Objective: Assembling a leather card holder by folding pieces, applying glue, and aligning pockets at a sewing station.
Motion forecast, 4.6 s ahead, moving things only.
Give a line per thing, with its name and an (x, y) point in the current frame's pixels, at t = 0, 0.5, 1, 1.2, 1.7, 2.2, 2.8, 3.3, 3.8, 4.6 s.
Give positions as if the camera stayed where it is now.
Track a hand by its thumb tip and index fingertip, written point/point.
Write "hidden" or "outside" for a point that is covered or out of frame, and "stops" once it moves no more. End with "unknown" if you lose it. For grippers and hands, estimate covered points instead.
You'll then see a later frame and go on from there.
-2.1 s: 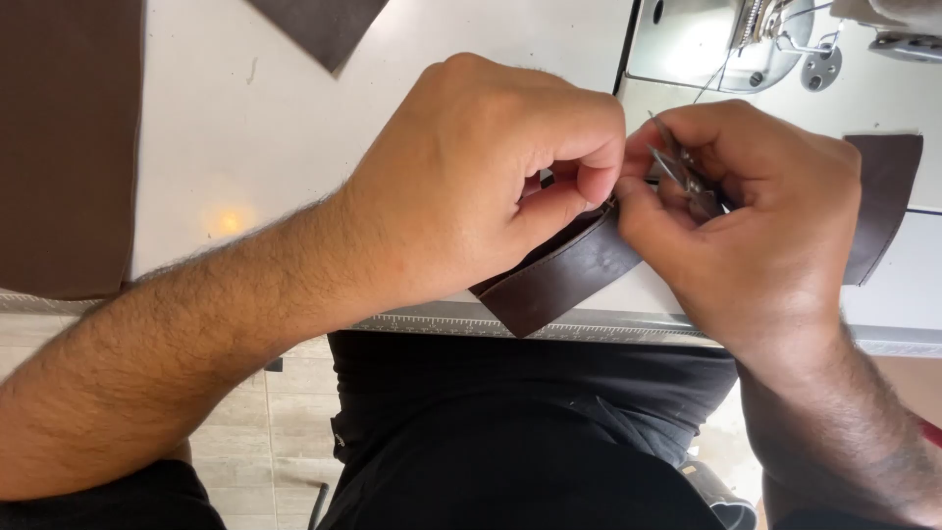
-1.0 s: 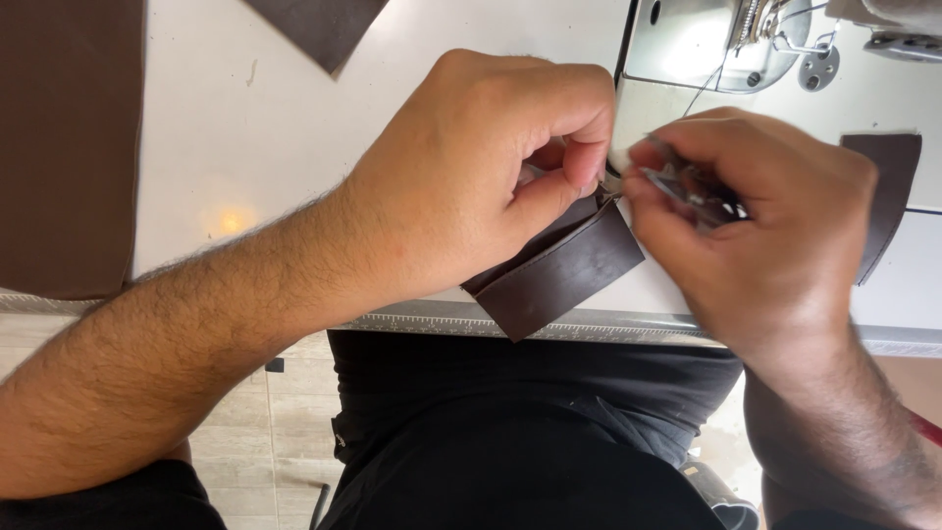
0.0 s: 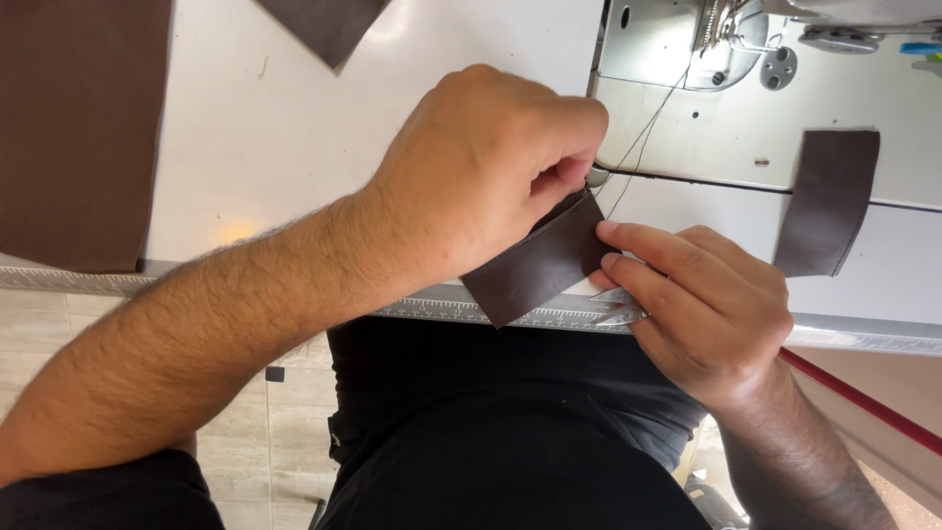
brown leather card holder: (540, 256) (539, 253) (536, 254) (534, 255) (532, 249) (524, 194) (527, 195) (530, 192) (516, 189) (487, 210)
metal thread snips: (623, 308) (622, 308) (603, 307) (603, 307) (604, 302) (591, 328) (726, 144) (734, 162) stops
left hand: (549, 166)/(547, 181) (557, 141)/(556, 165) (534, 151)/(545, 182) (540, 157)/(548, 182) (562, 137)/(556, 173) (433, 251)/(399, 242) (496, 271)/(437, 177) (492, 244)/(460, 182) (489, 247)/(449, 173) (431, 255)/(417, 196)
right hand: (654, 254)/(613, 265) (613, 258)/(618, 269) (586, 259)/(604, 263) (590, 256)/(605, 261) (583, 259)/(607, 261) (569, 281)/(585, 270) (722, 155)/(742, 111) (615, 206)/(616, 214) (536, 225)/(536, 197) (445, 147)/(433, 136)

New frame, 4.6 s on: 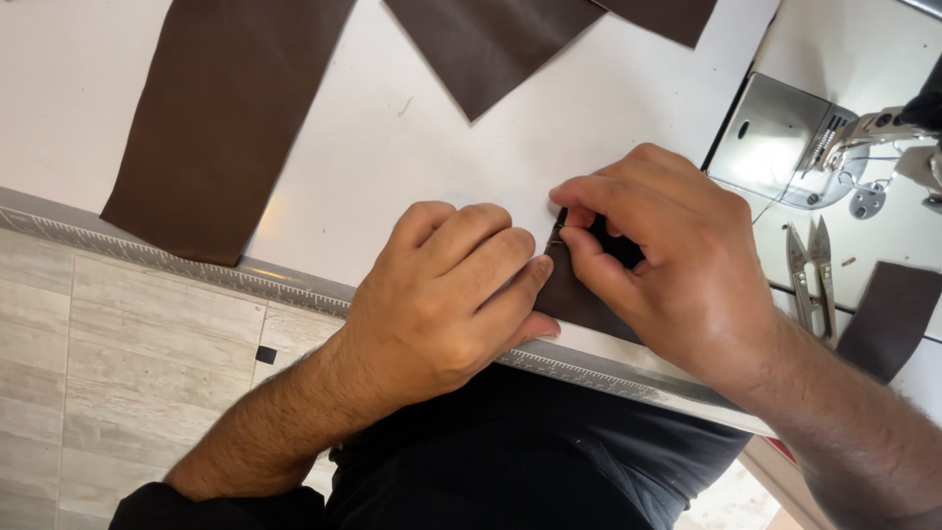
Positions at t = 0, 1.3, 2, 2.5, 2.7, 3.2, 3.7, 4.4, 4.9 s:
brown leather card holder: (592, 280) (600, 284) (632, 268) (619, 267) (619, 267) (620, 268) (617, 265) (622, 286) (622, 286)
left hand: (567, 330)/(538, 258) (580, 323)/(520, 311) (593, 316)/(584, 269) (645, 329)/(585, 266) (646, 327)/(586, 263) (673, 336)/(590, 268) (659, 305)/(660, 299) (623, 389)/(596, 291) (580, 391)/(552, 258)
right hand: (564, 214)/(560, 204) (580, 215)/(566, 209) (684, 338)/(694, 339) (649, 341)/(691, 299) (650, 339)/(692, 301) (662, 339)/(691, 298) (708, 337)/(686, 319) (676, 368)/(686, 333) (635, 386)/(684, 319)

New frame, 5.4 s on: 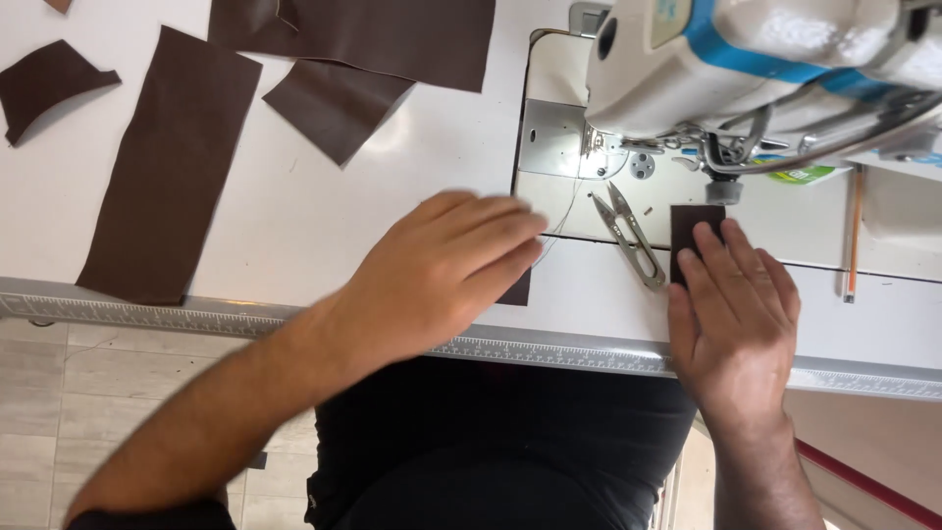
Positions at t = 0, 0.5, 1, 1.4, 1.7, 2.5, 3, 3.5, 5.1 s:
brown leather card holder: (512, 287) (512, 287) (512, 287) (495, 262) (514, 247) (563, 199) (566, 201) (551, 183) (536, 174)
small brown leather pocket piece: (695, 236) (717, 232) (711, 272) (718, 264) (715, 265) (787, 221) stops
left hand: (532, 255)/(541, 242) (517, 156)/(553, 130) (514, 244)/(528, 172) (493, 336)/(516, 228) (512, 282)/(525, 222) (553, 230)/(577, 160) (559, 221)/(573, 181) (562, 210)/(579, 178) (568, 245)/(584, 173)
right hand: (679, 279)/(679, 258) (631, 310)/(644, 268) (699, 238)/(724, 199) (680, 250)/(713, 220) (679, 247)/(702, 223) (630, 227)/(612, 174) (638, 229)/(622, 171) (624, 238)/(611, 189) unknown

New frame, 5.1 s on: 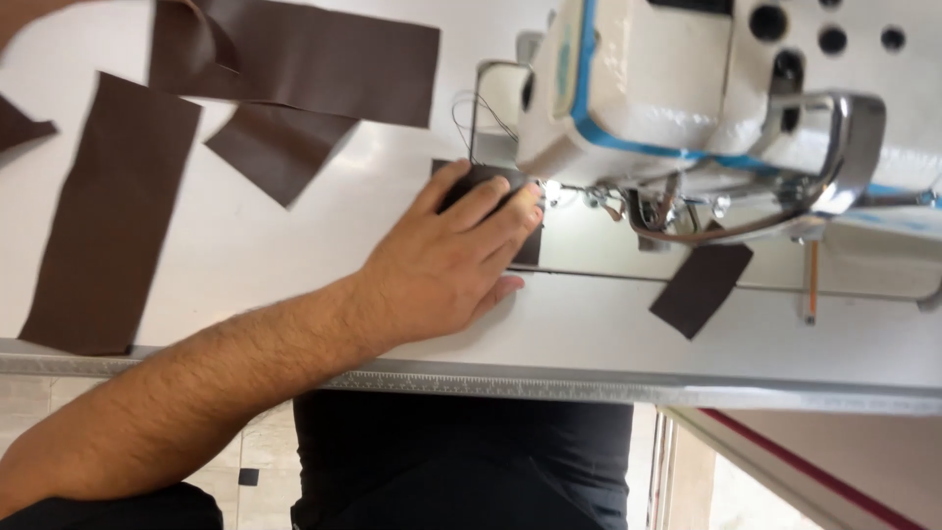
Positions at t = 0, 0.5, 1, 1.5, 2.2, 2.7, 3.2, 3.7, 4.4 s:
left hand: (521, 283)/(532, 212) (516, 279)/(529, 210) (516, 276)/(529, 211) (515, 283)/(521, 227) (514, 286)/(520, 230) (515, 289)/(528, 221) (508, 286)/(526, 229) (510, 280)/(528, 222) (509, 280)/(531, 210)

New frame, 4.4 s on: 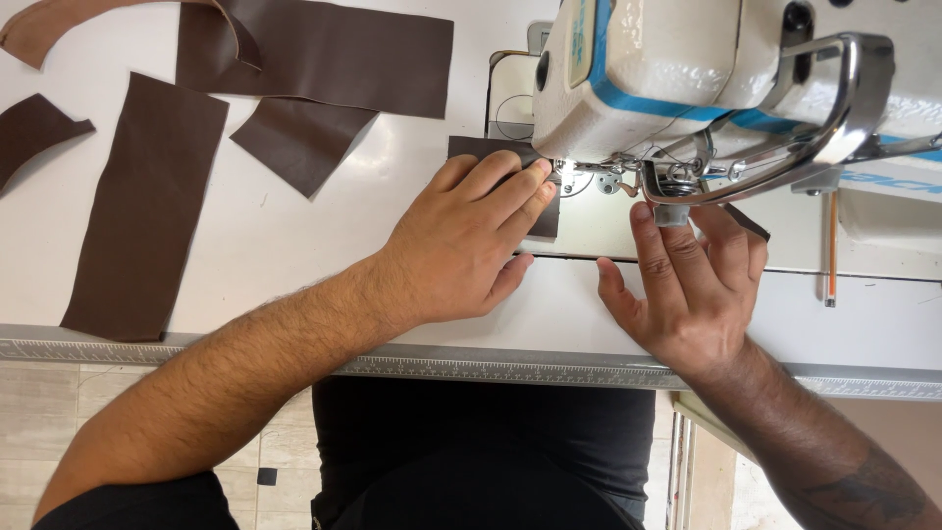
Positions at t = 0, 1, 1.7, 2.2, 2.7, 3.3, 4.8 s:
brown leather card holder: (505, 187) (505, 175) (509, 162) (510, 147) (512, 129) (515, 114) (485, 171)
left hand: (528, 255)/(550, 184) (526, 231)/(544, 169) (526, 206)/(536, 168) (529, 198)/(532, 161) (528, 178)/(515, 162) (531, 162)/(520, 144) (531, 153)/(522, 89)

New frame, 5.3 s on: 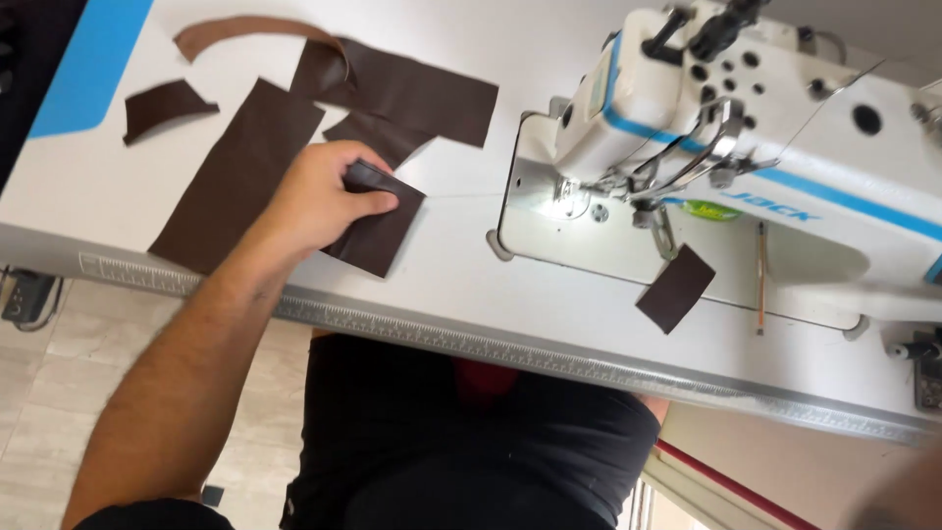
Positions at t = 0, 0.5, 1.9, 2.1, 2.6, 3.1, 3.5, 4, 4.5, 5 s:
brown leather card holder: (375, 221) (340, 276) (457, 287) (457, 287) (457, 287) (457, 287) (478, 290) (486, 334) (491, 365) (490, 375)
metal thread snips: (662, 236) (670, 225) (514, 296) (524, 285) (506, 237) (575, 263) (585, 319) (577, 369) (565, 363) (519, 355)
left hand: (392, 205)/(392, 175) (347, 262)/(336, 240) (472, 233)/(456, 234) (485, 225)/(470, 228) (483, 210)/(462, 216) (405, 158)/(388, 99) (480, 281)/(469, 259) (516, 346)/(508, 324) (502, 365)/(496, 361) (512, 358)/(450, 372)
right hand: (839, 310)/(858, 282) (651, 241)/(670, 248) (512, 294)/(512, 289) (512, 284)/(526, 269) (496, 239)/(515, 240) (568, 258)/(568, 253) (595, 323)/(567, 314) (542, 347)/(535, 354) (578, 384)/(532, 350) (531, 371)/(511, 370)

